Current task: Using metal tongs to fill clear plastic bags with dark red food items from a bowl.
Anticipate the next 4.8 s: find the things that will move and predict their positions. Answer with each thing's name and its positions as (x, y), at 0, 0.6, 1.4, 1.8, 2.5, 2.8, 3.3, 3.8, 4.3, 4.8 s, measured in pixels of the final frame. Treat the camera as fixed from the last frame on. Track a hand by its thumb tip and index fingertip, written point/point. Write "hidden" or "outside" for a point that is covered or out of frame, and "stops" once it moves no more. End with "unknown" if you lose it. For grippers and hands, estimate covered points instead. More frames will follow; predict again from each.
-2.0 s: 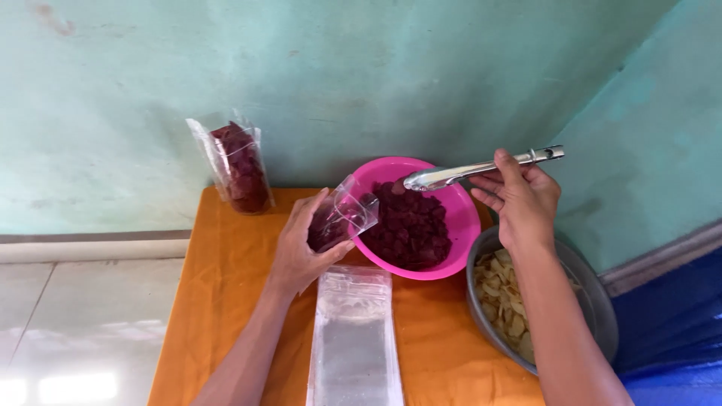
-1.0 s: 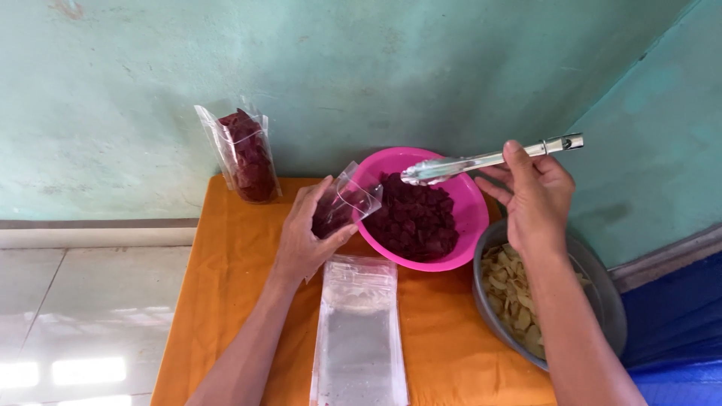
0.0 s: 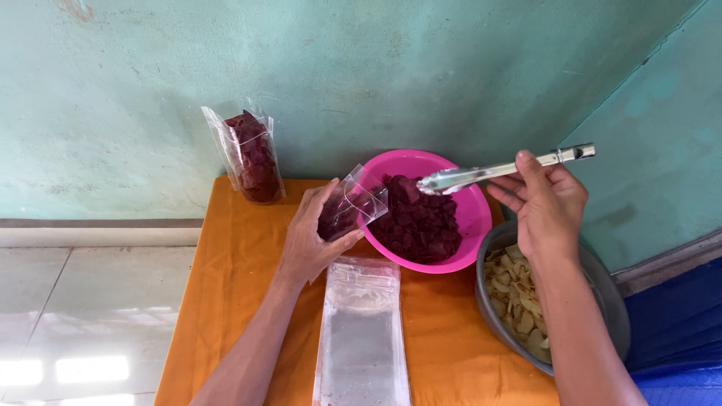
metal tongs: (504, 169) (417, 145) (404, 159) (450, 150) (496, 183) (462, 189) (480, 177) (444, 147) (447, 135) (429, 136)
clear plastic bag partly filled with dark red chips: (350, 206) (325, 197) (334, 196) (330, 198) (329, 197) (328, 199) (332, 198) (342, 203) stops
left hand: (366, 234)/(337, 181) (351, 213)/(302, 173) (302, 191)/(308, 168) (300, 187)/(311, 187) (297, 194)/(304, 193) (297, 193)/(304, 192) (300, 193)/(306, 192) (305, 195)/(315, 196) stops
right hand: (527, 152)/(527, 167) (421, 127)/(431, 139) (416, 144)/(420, 155) (479, 138)/(478, 155) (487, 188)/(500, 178) (449, 199)/(463, 197) (481, 174)/(491, 168) (462, 130)/(467, 142) (445, 119)/(459, 124) (429, 117)/(442, 126)

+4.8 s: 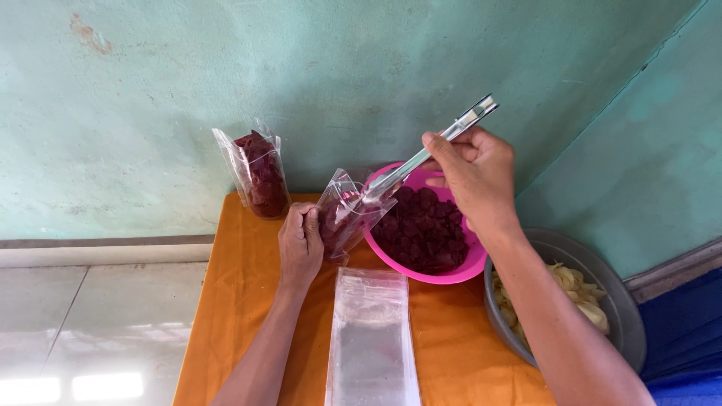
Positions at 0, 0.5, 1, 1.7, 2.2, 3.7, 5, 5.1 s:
metal tongs: (430, 151) (481, 163) (485, 221) (463, 222) stops
clear plastic bag partly filled with dark red chips: (347, 214) (331, 204) (330, 206) (338, 202) (337, 205) (318, 186) (335, 210) (336, 210)
left hand: (312, 208)/(320, 211) (297, 205)/(306, 206) (297, 207)/(304, 209) (308, 206)/(312, 208) (317, 214)/(315, 215) (302, 211)/(307, 214) (305, 208)/(311, 208) (308, 208)/(312, 209)
right hand: (429, 133)/(442, 141) (489, 150)/(528, 149) (507, 194)/(521, 197) (361, 220)/(362, 216) (362, 224)/(364, 220) (371, 219)/(364, 211) (358, 230)/(360, 229) (356, 229)/(359, 227)

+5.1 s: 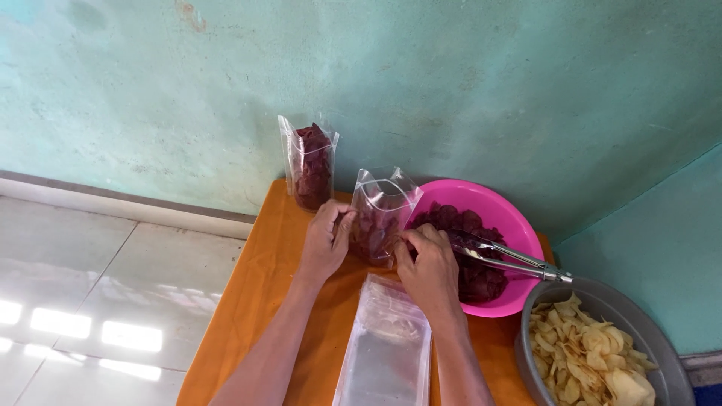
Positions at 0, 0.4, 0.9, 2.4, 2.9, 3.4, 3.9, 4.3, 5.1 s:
metal tongs: (510, 257) (510, 257) (510, 257) (510, 257) (504, 265) (522, 266) (499, 273) (496, 270) (536, 234)
clear plastic bag partly filled with dark red chips: (380, 220) (368, 211) (378, 218) (392, 218) (387, 221) (393, 224) (396, 225) (396, 225) (403, 226)
left hand: (352, 213)/(356, 215) (337, 204)/(344, 212) (348, 208)/(355, 216) (396, 251)/(368, 190) (388, 253)/(366, 193) (392, 250)/(380, 200) (394, 251)/(383, 203) (394, 251)/(383, 203) (399, 255)/(387, 206)
right hand: (397, 244)/(399, 242) (412, 230)/(408, 225) (397, 236)/(403, 238) (422, 240)/(439, 210) (503, 279)/(504, 249) (507, 269)/(514, 251) (497, 271)/(496, 274) (490, 269)/(490, 271) (531, 238)/(529, 233)

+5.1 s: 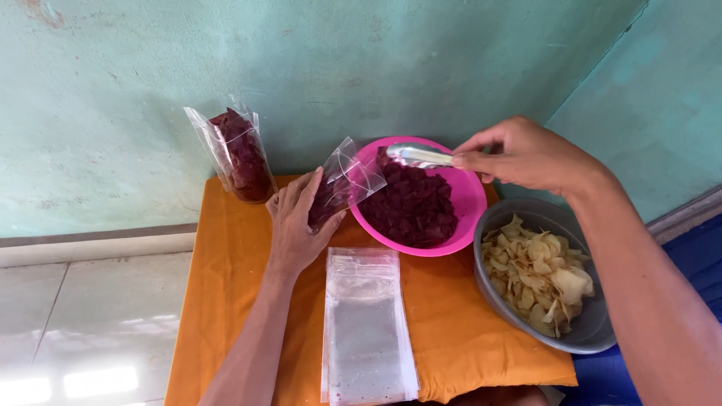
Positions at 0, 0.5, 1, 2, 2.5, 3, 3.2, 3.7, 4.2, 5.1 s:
metal tongs: (457, 159) (454, 165) (452, 200) (452, 191) (443, 161) (397, 159) (401, 168) (444, 187) (415, 211) (450, 172)
left hand: (345, 215)/(320, 170) (339, 209)/(313, 166) (336, 207)/(301, 162) (338, 209)/(308, 164) (342, 214)/(314, 162) (336, 210)/(313, 165) (337, 211)/(313, 165) (338, 211)/(308, 164) (337, 211)/(307, 165) (341, 213)/(317, 167)
right hand: (455, 166)/(455, 163) (445, 162)/(456, 165) (453, 200)/(453, 201) (451, 190)/(448, 191) (443, 156)/(439, 162) (400, 157)/(398, 161) (401, 168)/(400, 170) (439, 201)/(441, 186) (410, 220)/(415, 200) (451, 174)/(455, 170)

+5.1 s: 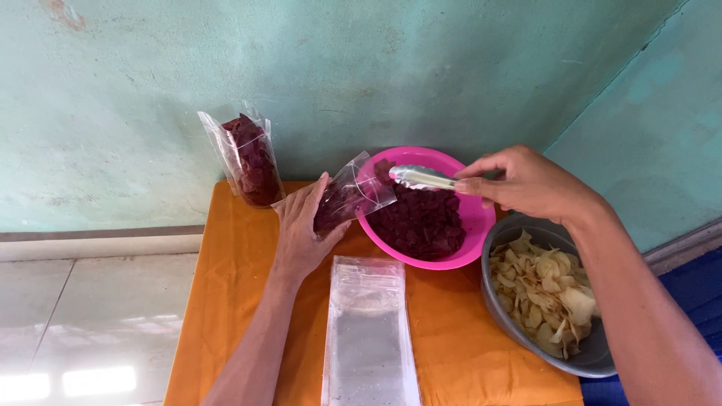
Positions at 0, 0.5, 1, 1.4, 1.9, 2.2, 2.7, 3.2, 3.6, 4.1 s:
metal tongs: (460, 184) (431, 186) (438, 179) (484, 188) (481, 202) (481, 200) (480, 204) (465, 208) (474, 208) (470, 205)
clear plastic bag partly filled with dark red chips: (349, 197) (347, 199) (348, 199) (314, 184) (334, 192) (340, 193) stops
left hand: (349, 220)/(327, 174) (350, 221)/(329, 175) (351, 222)/(330, 175) (333, 207)/(285, 165) (344, 217)/(306, 167) (346, 219)/(315, 169) stops
right hand: (461, 186)/(464, 182) (428, 187)/(429, 187) (426, 183)/(430, 177) (476, 191)/(487, 184) (476, 207)/(489, 210) (480, 209)/(483, 201) (478, 214)/(481, 205) (461, 208)/(459, 206) (472, 210)/(472, 209) (463, 208)/(469, 203)

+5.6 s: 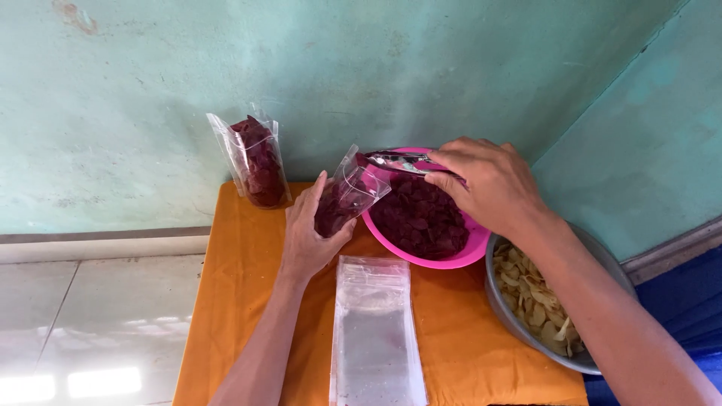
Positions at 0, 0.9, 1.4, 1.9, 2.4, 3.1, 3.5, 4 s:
metal tongs: (430, 165) (448, 151) (484, 214) (479, 213) (497, 188) (425, 173) (437, 174) (466, 202)
right hand: (430, 176)/(426, 154) (450, 159)/(447, 140) (480, 209)/(484, 221) (475, 210)/(479, 222) (494, 187)/(500, 192) (420, 170)/(463, 177) (440, 170)/(465, 192) (457, 209)/(468, 208)

